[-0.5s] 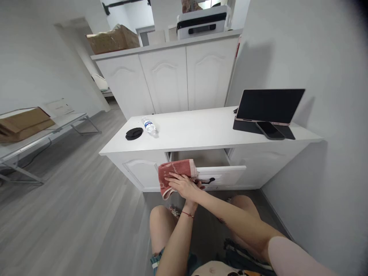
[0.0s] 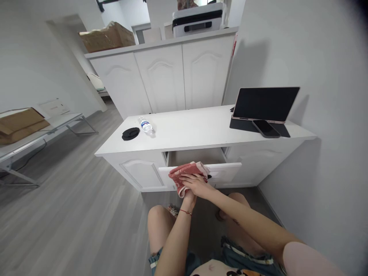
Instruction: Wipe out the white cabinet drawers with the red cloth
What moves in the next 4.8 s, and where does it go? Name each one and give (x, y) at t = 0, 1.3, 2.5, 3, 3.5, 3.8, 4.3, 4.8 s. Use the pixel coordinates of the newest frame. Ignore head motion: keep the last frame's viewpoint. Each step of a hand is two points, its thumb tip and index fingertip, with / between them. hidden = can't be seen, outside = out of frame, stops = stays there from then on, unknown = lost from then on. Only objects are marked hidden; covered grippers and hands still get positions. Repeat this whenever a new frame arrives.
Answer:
red cloth with white lettering: hidden (213, 183) (190, 177) (229, 175) (240, 180) (247, 183) (240, 183) (236, 209)
white drawer with black handle: (205, 170) (202, 170) (202, 170) (201, 173) (199, 169) (197, 159) stops
left hand: (192, 174)/(194, 171) (194, 188)/(192, 186) (190, 198)/(187, 197) (197, 179)/(194, 182) (199, 173)/(197, 175) (198, 163)/(195, 166) (197, 158)/(195, 161) (210, 186)/(217, 190)

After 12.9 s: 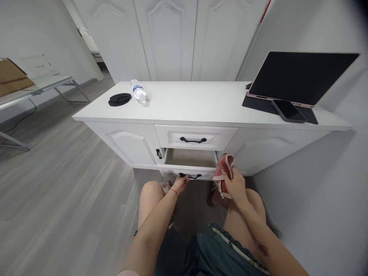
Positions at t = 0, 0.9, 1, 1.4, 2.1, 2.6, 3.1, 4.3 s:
red cloth with white lettering: (224, 173) (176, 167) (174, 169) (185, 171) (211, 175) (210, 176) (185, 178) (198, 175)
white drawer with black handle: (190, 172) (195, 172) (196, 172) (193, 165) (193, 169) stops
right hand: (222, 170)/(223, 167) (174, 178)/(170, 176) (172, 178)/(168, 179) (184, 180)/(180, 179) (209, 181)/(207, 174) (203, 179)/(204, 175) (186, 177)/(187, 179) (207, 175)/(208, 172)

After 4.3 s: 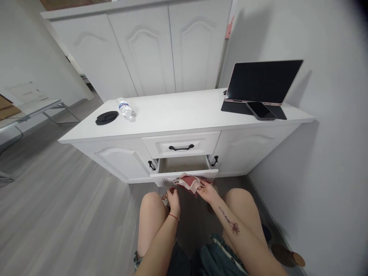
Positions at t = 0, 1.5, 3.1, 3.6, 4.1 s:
red cloth with white lettering: (191, 182) (203, 181) (195, 193) (191, 199) (198, 214)
white drawer with black handle: (183, 174) (184, 173) (182, 166) stops
left hand: (176, 188)/(174, 186) (171, 178)/(167, 176) (188, 194)/(190, 188) (185, 196)/(186, 190) (192, 216)/(193, 202)

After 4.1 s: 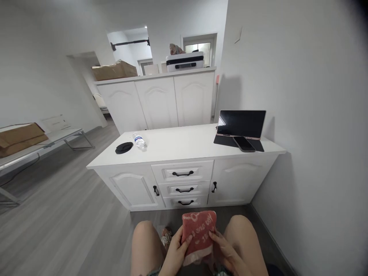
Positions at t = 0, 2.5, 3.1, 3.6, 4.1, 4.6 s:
red cloth with white lettering: (198, 235) (186, 223) (198, 223) (207, 222) (206, 207) (187, 174)
white drawer with black handle: (183, 172) (183, 172) (183, 171) (184, 186) (182, 194) (187, 209)
left hand: (192, 234)/(193, 224) (175, 215)/(176, 207) (181, 183)/(184, 174) (181, 202)/(185, 192) (182, 214)/(188, 204) (183, 230)/(187, 216)
right hand: (208, 229)/(204, 230) (189, 211)/(186, 217) unknown

